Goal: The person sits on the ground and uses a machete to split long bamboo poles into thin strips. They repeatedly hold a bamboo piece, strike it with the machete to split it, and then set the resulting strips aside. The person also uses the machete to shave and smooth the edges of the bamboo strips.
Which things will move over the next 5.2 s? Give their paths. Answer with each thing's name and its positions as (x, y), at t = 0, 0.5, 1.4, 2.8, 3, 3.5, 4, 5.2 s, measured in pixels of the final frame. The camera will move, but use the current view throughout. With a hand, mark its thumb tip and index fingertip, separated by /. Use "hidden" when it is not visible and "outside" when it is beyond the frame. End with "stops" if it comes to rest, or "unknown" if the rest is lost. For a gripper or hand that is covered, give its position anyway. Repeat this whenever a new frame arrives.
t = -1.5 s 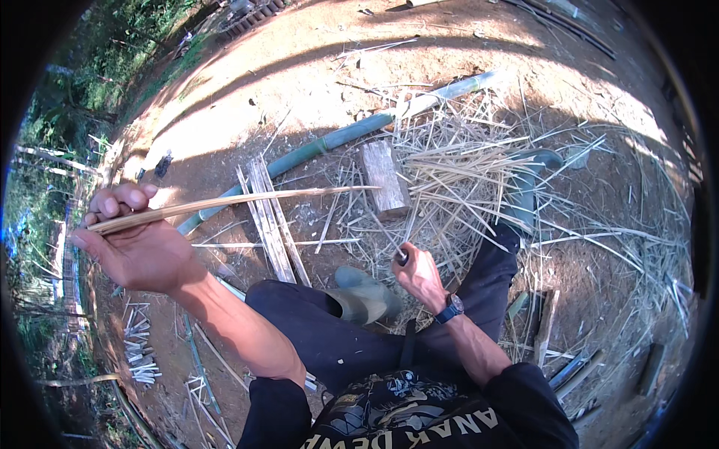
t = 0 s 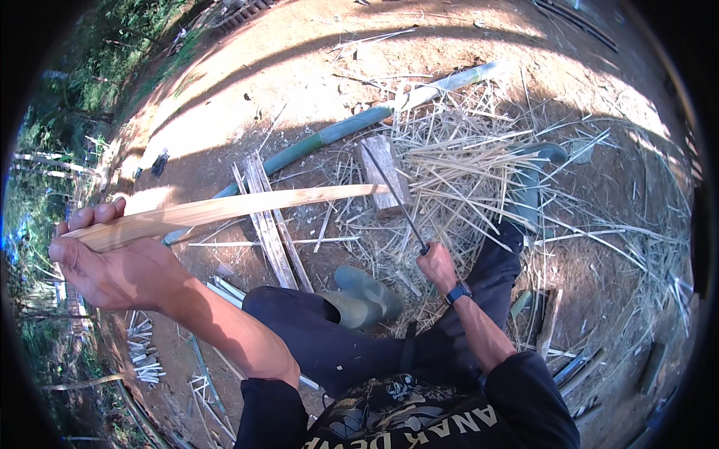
machete with wooden handle: (400, 204) (351, 211) (416, 216) (353, 216) (342, 228) (415, 216) (411, 219) (584, 197)
green bamboo strip with pale inner face: (236, 205) (238, 239) (266, 218) (247, 231) (252, 230) (260, 214) (250, 224) (370, 256)
left hand: (57, 250)/(67, 220) (69, 299)/(81, 271) (62, 298)/(74, 256) (66, 313)/(82, 262) (66, 314)/(81, 257) (60, 288)/(80, 243) (71, 320)/(79, 258) (174, 302)/(181, 307)
right hand: (423, 256)/(426, 254) (396, 270)/(398, 263) (436, 255)/(439, 255) (401, 271)/(405, 263) (405, 272)/(407, 264) (438, 257)/(439, 255) (431, 260)/(434, 259) (539, 208)/(532, 201)

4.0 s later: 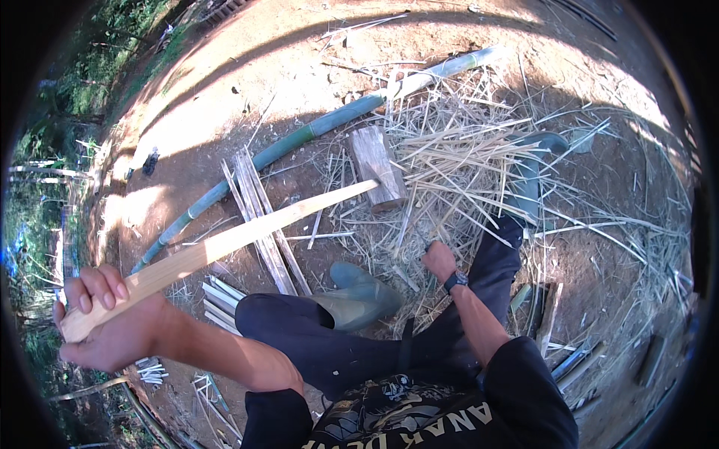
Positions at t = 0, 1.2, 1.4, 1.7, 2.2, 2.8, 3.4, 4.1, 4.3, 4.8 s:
machete with wooden handle: (404, 213) (589, 198) (624, 227) (663, 241) hidden hidden hidden (504, 230) (506, 238) (508, 244)
green bamboo strip with pale inner face: (230, 240) (360, 264) (390, 262) (416, 270) (430, 300) (485, 278) (448, 249) (412, 241) (413, 243) (407, 249)
left hand: (68, 358)/(65, 298) (167, 312)/(175, 317) (179, 296)/(186, 296) (201, 292)/(209, 288) (254, 316)/(259, 319) (344, 349)/(344, 318) (327, 336)/(310, 331) (305, 329)/(296, 336) (305, 332)/(294, 338) (301, 337)/(290, 342)
right hand: (426, 255)/(429, 253) (541, 210)/(533, 201) (579, 232)/(568, 212) (633, 226)/(615, 203) (682, 212)/(666, 172) unknown

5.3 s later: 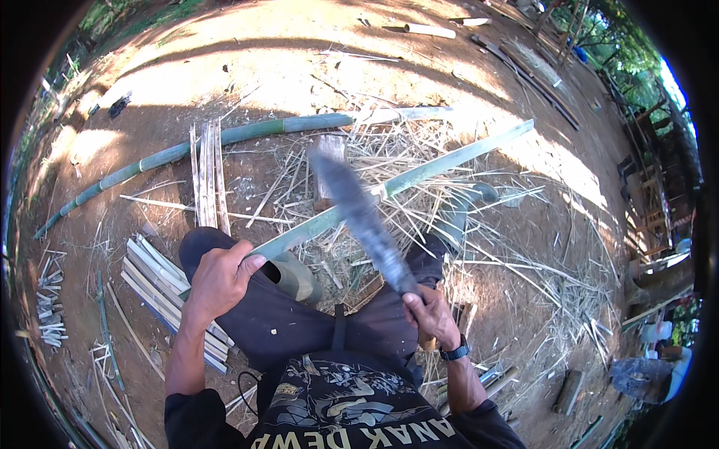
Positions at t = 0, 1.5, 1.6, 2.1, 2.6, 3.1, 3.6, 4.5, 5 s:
machete with wooden handle: (376, 241) (396, 230) (446, 218) (373, 242) (428, 221) (407, 223) (401, 228) (407, 231) (471, 263)
green bamboo strip with pale inner face: (384, 191) (377, 192) (380, 195) (384, 194) (391, 199) (391, 205) (380, 211) (406, 184) (414, 131)
left hand: (263, 257)/(244, 265) (262, 248)/(256, 275) (264, 249)/(258, 276) (269, 250)/(262, 278) (279, 256)/(266, 276) (283, 258)/(265, 270) (280, 261)/(267, 264) (318, 259)/(316, 274) (348, 233)/(345, 232)
right hand: (413, 289)/(411, 301) (420, 291)/(415, 304) (438, 276)/(426, 293) (414, 295)/(411, 309) (429, 282)/(420, 299) (420, 284)/(413, 298) (420, 282)/(414, 297) (423, 281)/(411, 299) (448, 283)/(442, 289)

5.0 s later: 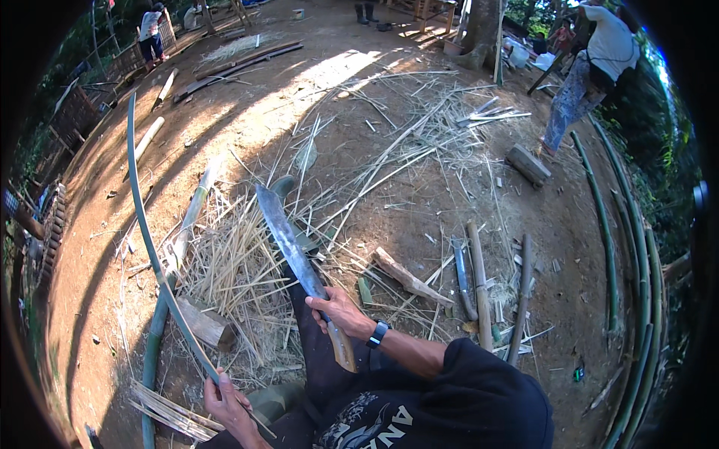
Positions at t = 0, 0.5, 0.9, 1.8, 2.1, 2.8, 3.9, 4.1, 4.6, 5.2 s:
machete with wooden handle: (301, 267) (300, 288) (308, 282) (309, 281) (311, 276) (308, 270) (314, 278) stops
green bamboo strip with pale inner face: (161, 281) (112, 317) (135, 351) (124, 396) outside outside outside outside outside outside
left hand: (219, 375)/(222, 371) (194, 391)/(204, 375) (204, 408)/(211, 402) (191, 442)/(198, 426) outside outside outside outside outside outside
right hand: (307, 300)/(313, 306) (313, 316)/(321, 319) (320, 306)/(327, 309) (321, 297)/(324, 302) (322, 292)/(328, 296) (319, 282)/(325, 288) (320, 286)/(326, 290) stops

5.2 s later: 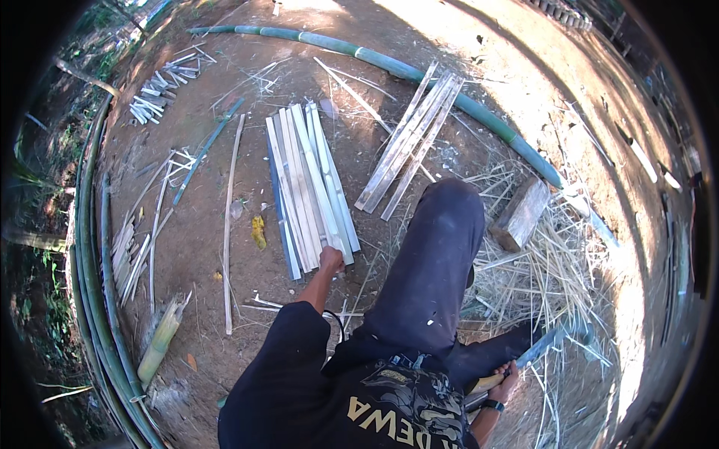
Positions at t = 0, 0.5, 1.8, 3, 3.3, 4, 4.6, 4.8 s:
machete with wooden handle: (522, 359) (526, 356) (525, 357) (554, 381) (546, 327) (520, 205) (515, 198) (520, 250)
weathered brown bamboo strip: (424, 149) (422, 143) (475, 74) (529, 157) (531, 157) (529, 198) (530, 204) (534, 203)
left hand: (338, 254)/(335, 255) (377, 216)/(375, 211) (444, 22)/(440, 21) unknown
right hand: (516, 360)/(511, 365) (514, 363)/(509, 366) (509, 364)/(503, 364) (536, 390)/(542, 377) (514, 358)/(534, 349) (501, 304)/(509, 300) (500, 289)/(505, 290) (499, 302)/(501, 303)

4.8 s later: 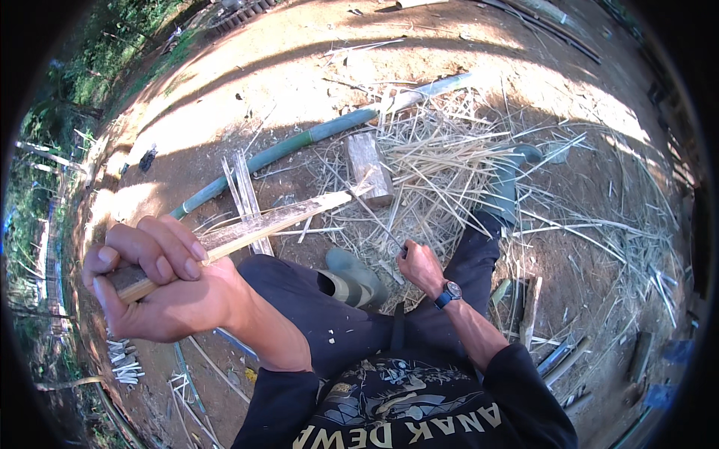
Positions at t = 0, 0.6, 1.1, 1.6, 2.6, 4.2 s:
machete with wooden handle: (368, 210) (369, 217) (366, 216) (384, 237) (331, 203) (397, 200)
weathered brown bamboo strip: (258, 227) (362, 218) (384, 228) (330, 228) (288, 207) hidden
left hand: (94, 283)/(114, 250) (104, 301)/(120, 253) (124, 322)/(145, 304) (119, 330)/(139, 314) (101, 252)/(129, 257) unknown
right hand: (402, 256)/(407, 253) (396, 270)/(402, 266) (388, 268)/(398, 264) (394, 272)/(398, 266) (389, 257)/(391, 252) (418, 236)/(420, 235)

